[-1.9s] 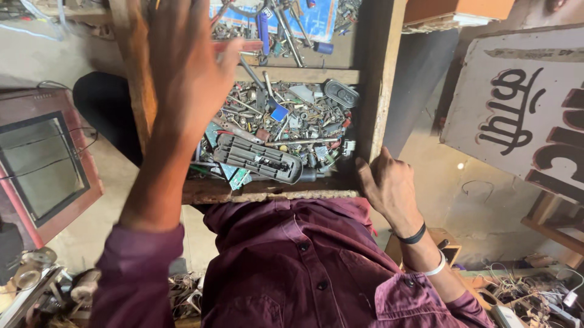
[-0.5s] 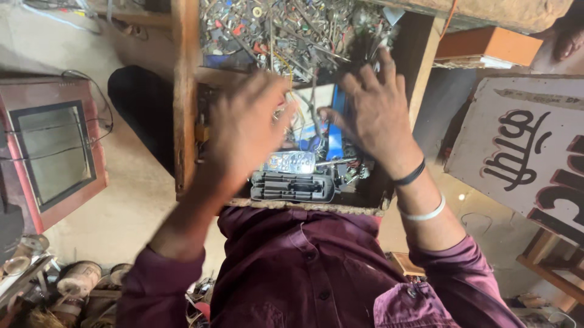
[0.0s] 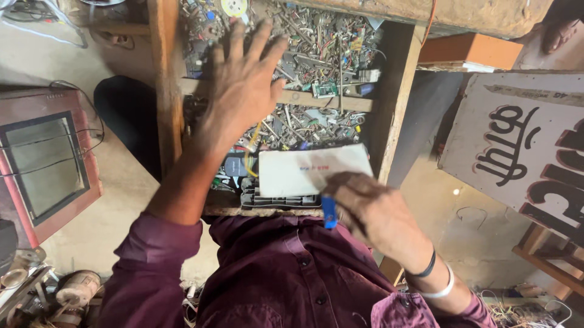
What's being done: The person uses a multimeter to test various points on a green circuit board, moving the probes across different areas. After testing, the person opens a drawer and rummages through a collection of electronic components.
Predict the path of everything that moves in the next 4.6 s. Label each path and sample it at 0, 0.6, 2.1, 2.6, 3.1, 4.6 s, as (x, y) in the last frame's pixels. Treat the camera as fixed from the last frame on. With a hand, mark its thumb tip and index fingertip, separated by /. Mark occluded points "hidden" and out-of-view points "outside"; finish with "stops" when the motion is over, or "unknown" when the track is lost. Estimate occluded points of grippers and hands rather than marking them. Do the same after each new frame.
white and blue booklet: (315, 170) (303, 176) stops
flat blue spanner: (328, 211) (305, 216) stops
left hand: (283, 82)/(281, 35) (269, 144)/(278, 132) (339, 86)/(341, 51) (316, 94)/(321, 73) (231, 91)/(232, 63) (226, 121)/(234, 99)
right hand: (336, 205)/(331, 191) (335, 71)/(363, 23) (304, 176)/(294, 148) (344, 35)/(360, 17) unknown

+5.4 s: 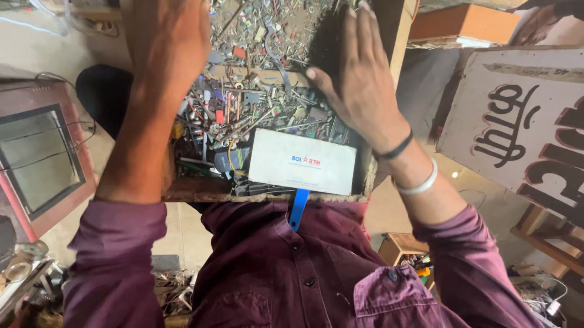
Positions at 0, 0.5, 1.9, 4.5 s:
left hand: (202, 9)/outside (264, 103)/(263, 62) (238, 50)/(222, 3) unknown
right hand: (307, 73)/(352, 17) (296, 143)/(291, 103) unknown

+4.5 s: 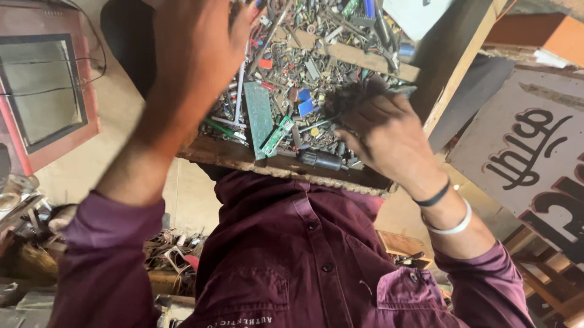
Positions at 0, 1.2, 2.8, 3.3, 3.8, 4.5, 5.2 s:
right hand: (338, 133)/(342, 116) (338, 136)/(330, 109) (356, 152)/(372, 119) (283, 154)/(330, 101) (286, 203)/(276, 177) (311, 202)/(303, 177) (338, 167)/(324, 137)

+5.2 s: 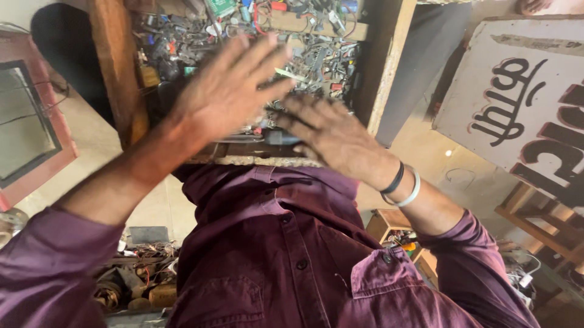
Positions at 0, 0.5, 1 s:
black drill chuck: (282, 138) (310, 45) hidden
left hand: (258, 112)/(292, 69) (247, 108)/(262, 42) (171, 78)/outside
right hand: (300, 150)/(278, 122) (341, 54)/(330, 25) (353, 56)/(382, 1)

